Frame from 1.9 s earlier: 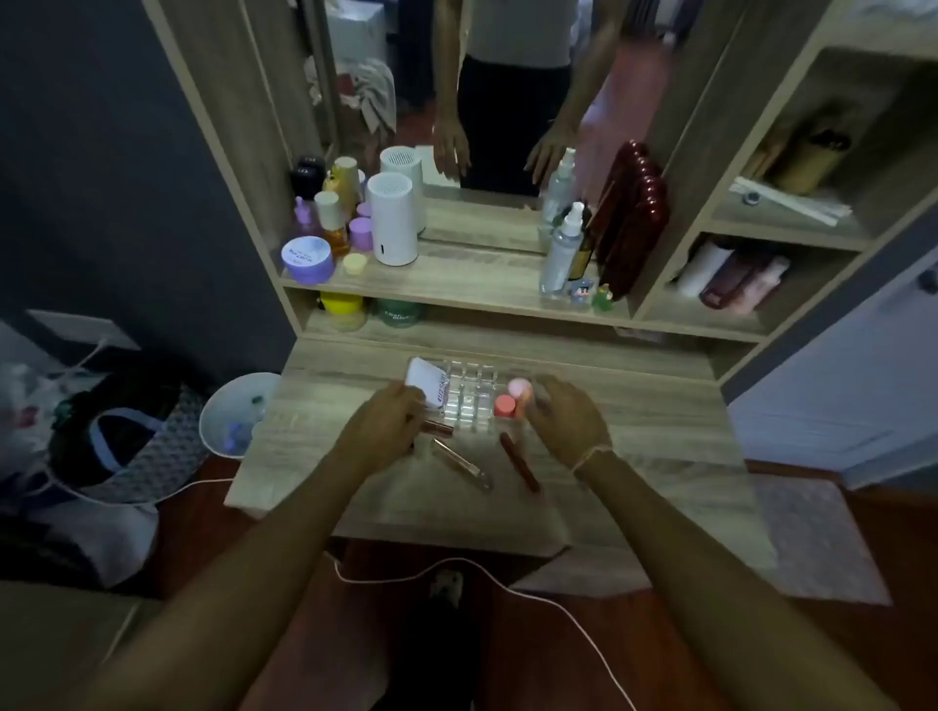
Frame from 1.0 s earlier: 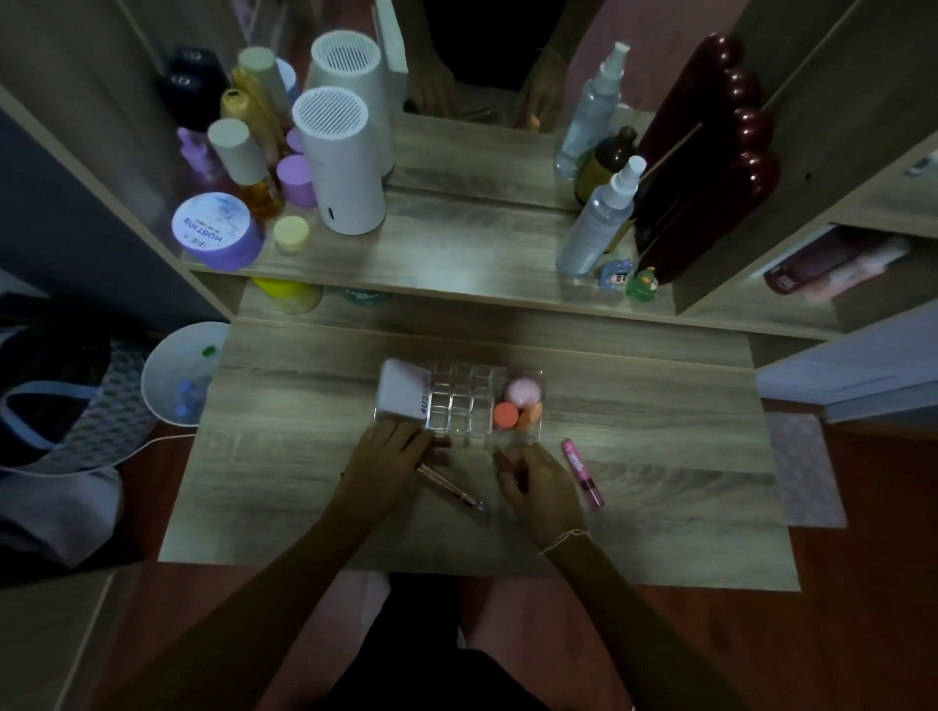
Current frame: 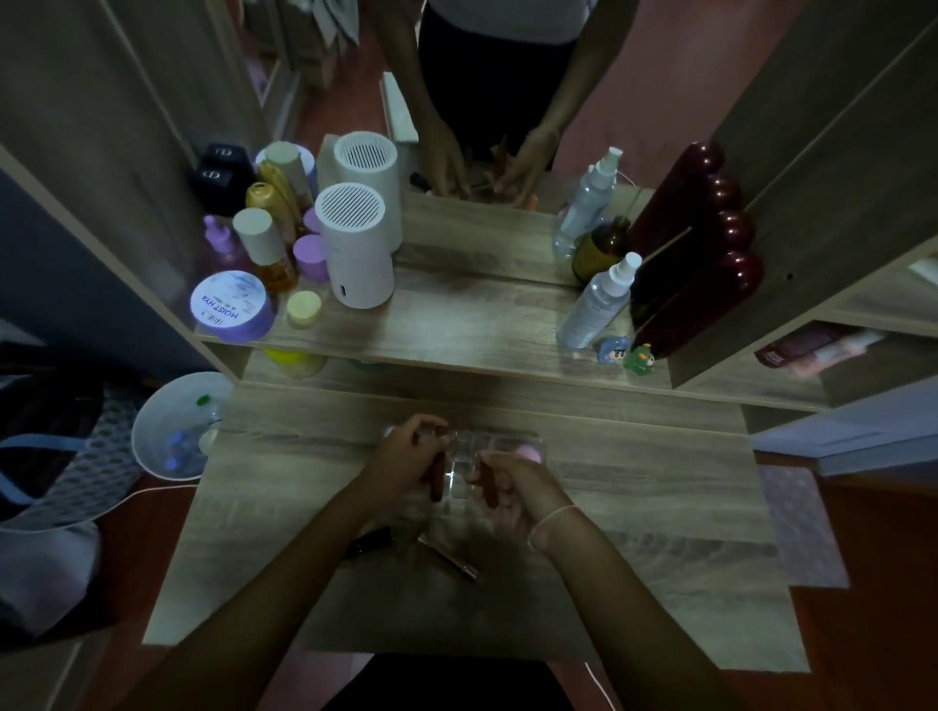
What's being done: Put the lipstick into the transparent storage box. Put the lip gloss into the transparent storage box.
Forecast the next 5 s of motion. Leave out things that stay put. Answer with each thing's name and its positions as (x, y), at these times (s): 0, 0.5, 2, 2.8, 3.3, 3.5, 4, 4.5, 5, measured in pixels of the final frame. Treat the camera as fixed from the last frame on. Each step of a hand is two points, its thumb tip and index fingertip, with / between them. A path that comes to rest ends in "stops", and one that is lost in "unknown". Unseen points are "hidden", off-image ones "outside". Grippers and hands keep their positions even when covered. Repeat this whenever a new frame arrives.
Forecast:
dark red lip gloss tube: (437, 475) (448, 451) (441, 434) stops
dark red lip gloss tube: (488, 482) (490, 458) (479, 430) (476, 438) stops
gold tube with clear cap: (450, 557) (450, 557) (450, 557) (450, 557) (450, 557) (450, 557) (450, 557) (468, 568) (463, 554)
pink lip gloss tube: hidden hidden hidden hidden hidden hidden hidden (586, 545) (520, 570)
left hand: (444, 438)/(448, 424) (450, 418)/(446, 414) (447, 442)/(452, 418) (440, 446)/(442, 416) (444, 453)/(430, 409) (435, 476)/(418, 434) (421, 595)/(425, 548) (450, 601)/(466, 574) (467, 573)/(467, 557)
right hand: (481, 458)/(483, 456) (475, 437)/(475, 447) (456, 439)/(466, 419) (469, 458)/(470, 433) (480, 465)/(483, 435) (506, 482)/(505, 449) (561, 554)/(565, 526) (593, 575)/(598, 554) (523, 590)/(530, 587)

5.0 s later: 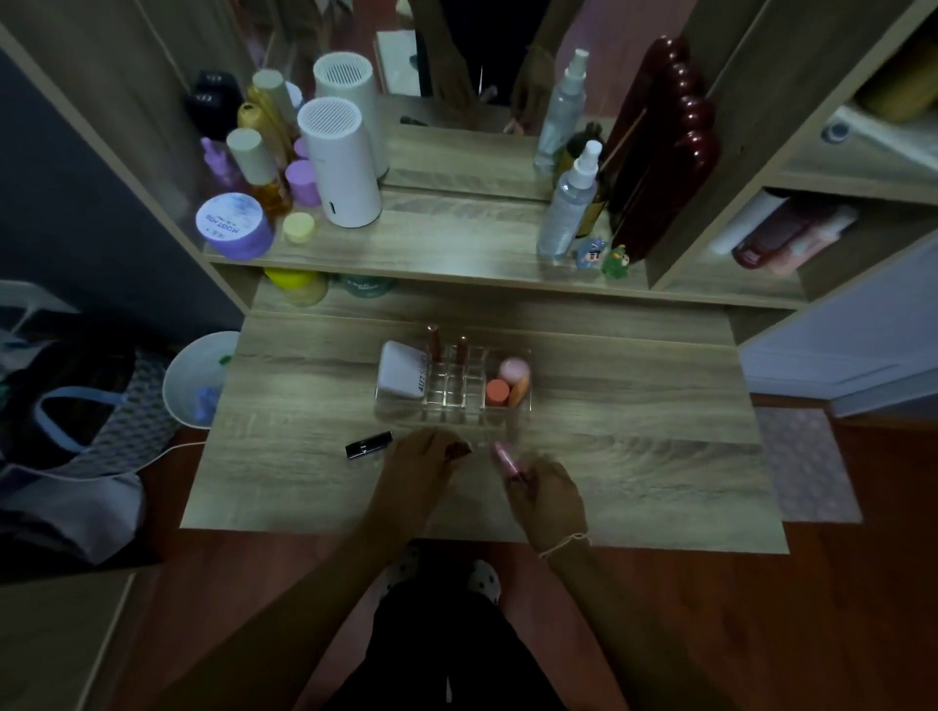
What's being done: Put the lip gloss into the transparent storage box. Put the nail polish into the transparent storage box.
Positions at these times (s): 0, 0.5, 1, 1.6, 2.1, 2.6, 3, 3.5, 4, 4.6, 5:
gold tube with clear cap: (457, 452) (430, 364) (437, 357) (442, 355) (438, 354) (427, 376) (438, 361) stops
pink lip gloss tube: (510, 463) (499, 357) (484, 350) stops
black lipstick: (368, 444) (368, 444) (368, 444) (368, 444) (368, 444) (368, 444) (368, 444) (361, 448) (412, 458) (465, 372) (466, 372)
left hand: (459, 460)/(459, 448) (435, 363)/(427, 359) (436, 362)/(431, 356) (439, 363)/(436, 353) (440, 362)/(437, 356) (431, 372)/(433, 371) (432, 372)/(435, 366) (312, 446)/(303, 421) (343, 469)/(331, 430) (392, 452)/(379, 408) (391, 453)/(379, 415)
right hand: (512, 479)/(519, 478) (502, 365)/(506, 364) (478, 356)/(480, 355) (477, 356)/(482, 345) (493, 380)/(498, 362) (495, 379)/(503, 362) (484, 392)/(490, 367) (377, 459)/(368, 428) (403, 469)/(413, 446) (453, 382)/(463, 367) (460, 382)/(464, 366)

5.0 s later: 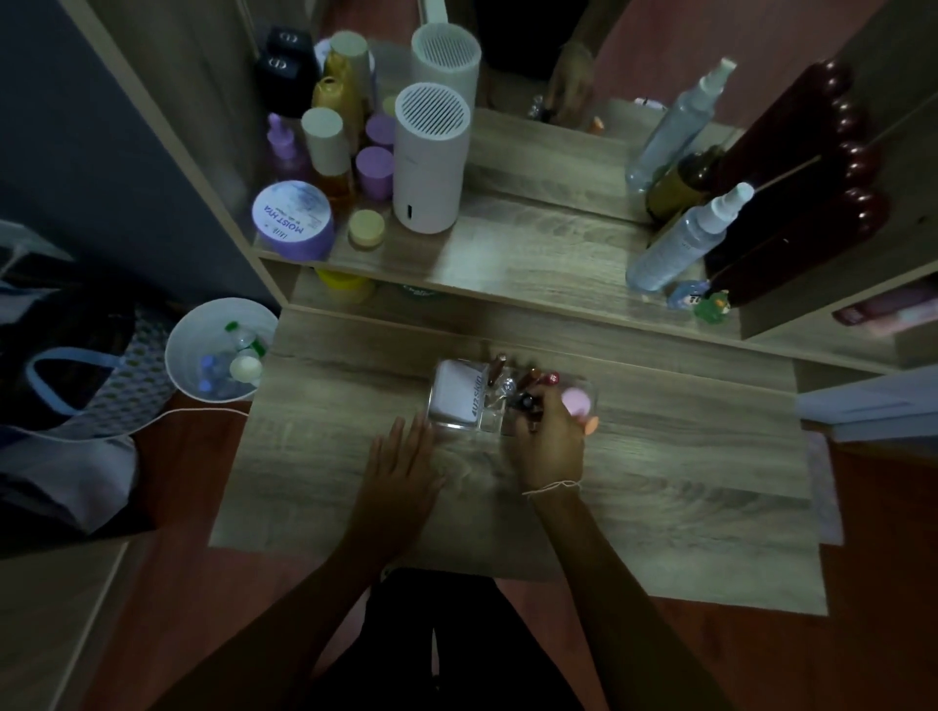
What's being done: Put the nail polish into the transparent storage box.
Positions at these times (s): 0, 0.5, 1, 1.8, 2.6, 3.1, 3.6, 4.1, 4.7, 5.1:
left hand: (440, 483)/(426, 437) (442, 481)/(424, 437) (430, 428)/(424, 388) (496, 374)/(501, 358) (492, 370)/(497, 351) (498, 373)/(502, 363) (503, 376)/(504, 351) (502, 371)/(507, 352) (497, 378)/(508, 360) (495, 377)/(508, 351)
right hand: (523, 417)/(529, 399) (523, 417)/(525, 395) (545, 409)/(545, 395) (542, 392)/(548, 369) (546, 394)/(551, 366) (554, 398)/(560, 369) (558, 399)/(567, 367) (568, 402)/(574, 368) (576, 401)/(574, 374) (574, 401)/(576, 376)

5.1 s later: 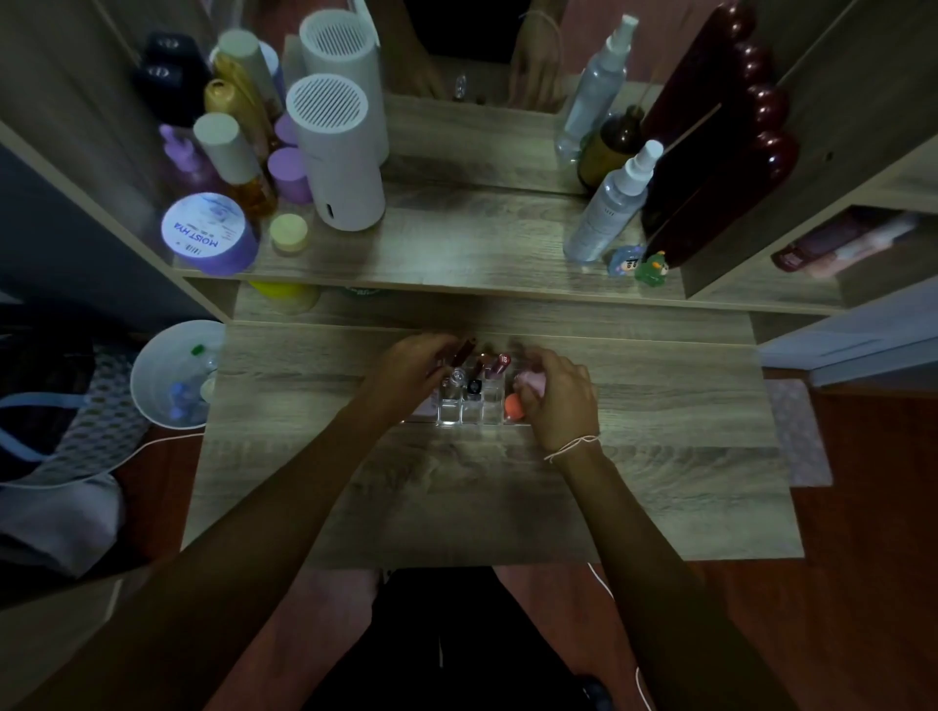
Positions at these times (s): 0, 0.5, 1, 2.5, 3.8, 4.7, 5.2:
dark red lip gloss tube: (460, 355) (463, 353) (451, 356) (455, 369) (449, 327) (446, 342) (451, 345)
left hand: (446, 367)/(457, 340) (446, 352)/(463, 322) (448, 367)/(460, 349) (475, 382)/(460, 360) (428, 334)/(424, 328) (420, 354)/(432, 332) (441, 361)/(453, 350)

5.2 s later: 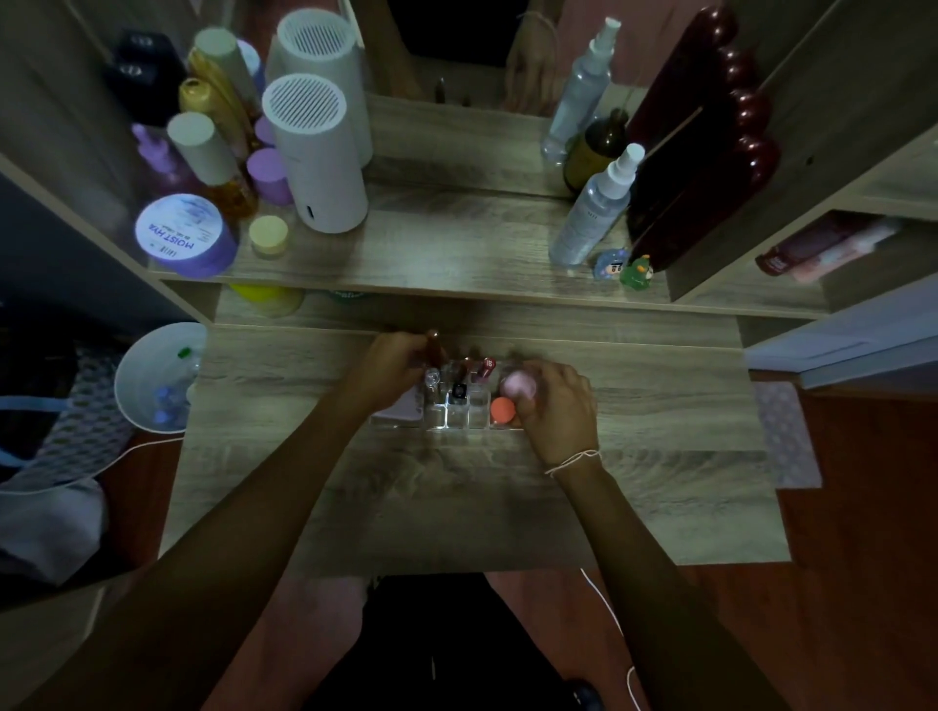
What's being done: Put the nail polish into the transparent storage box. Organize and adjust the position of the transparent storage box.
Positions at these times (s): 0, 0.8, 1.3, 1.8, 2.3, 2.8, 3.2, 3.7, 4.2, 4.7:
transparent storage box: (454, 394) (454, 394) (454, 394) (454, 394) (454, 394) (454, 394) (454, 394) (455, 395) (470, 394) (520, 395)
dark red lip gloss tube: (435, 349) (438, 358) (437, 358) (434, 355) (431, 355) (430, 363) stops
left hand: (426, 365)/(438, 353) (433, 372)/(442, 356) (433, 372)/(442, 355) (432, 369)/(438, 352) (428, 368)/(436, 355) (431, 371)/(437, 357) (387, 439)/(343, 382) (408, 475)/(375, 422) (423, 474)/(392, 419) (472, 474)/(446, 417)
right hand: (517, 393)/(528, 366) (518, 390)/(526, 367) (441, 394)/(445, 369) (444, 388)/(442, 370) (445, 391)/(448, 364) (457, 408)/(471, 362) (515, 462)/(546, 433) (485, 466)/(529, 425) (504, 464)/(545, 425) (554, 461)/(593, 428)

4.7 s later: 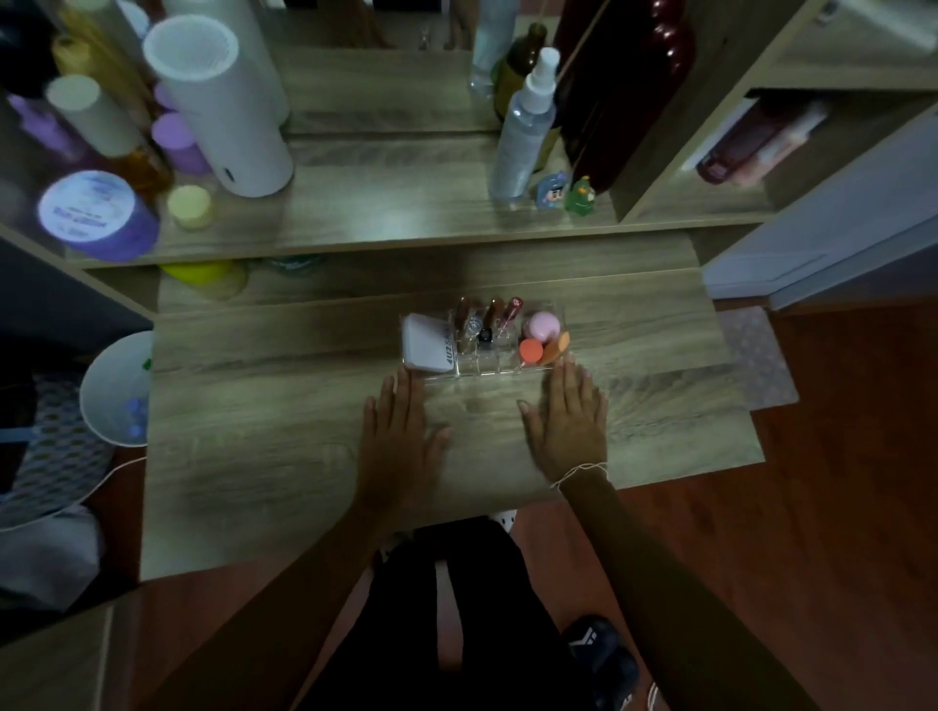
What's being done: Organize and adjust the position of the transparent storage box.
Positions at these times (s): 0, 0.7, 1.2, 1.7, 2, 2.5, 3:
transparent storage box: (484, 342) (595, 329) (622, 308) (623, 299) stops
left hand: (447, 426)/(413, 374) (563, 412)/(523, 365) (590, 389)/(559, 339) (598, 373)/(560, 327) (596, 376)/(560, 331) (589, 414)/(594, 374) (657, 360)/(682, 307)
right hand: (526, 401)/(561, 363) (631, 386)/(659, 348) (656, 361)/(683, 323) (656, 353)/(682, 314) (665, 365)/(696, 329) (657, 408)/(687, 382) (753, 396)/(794, 380)

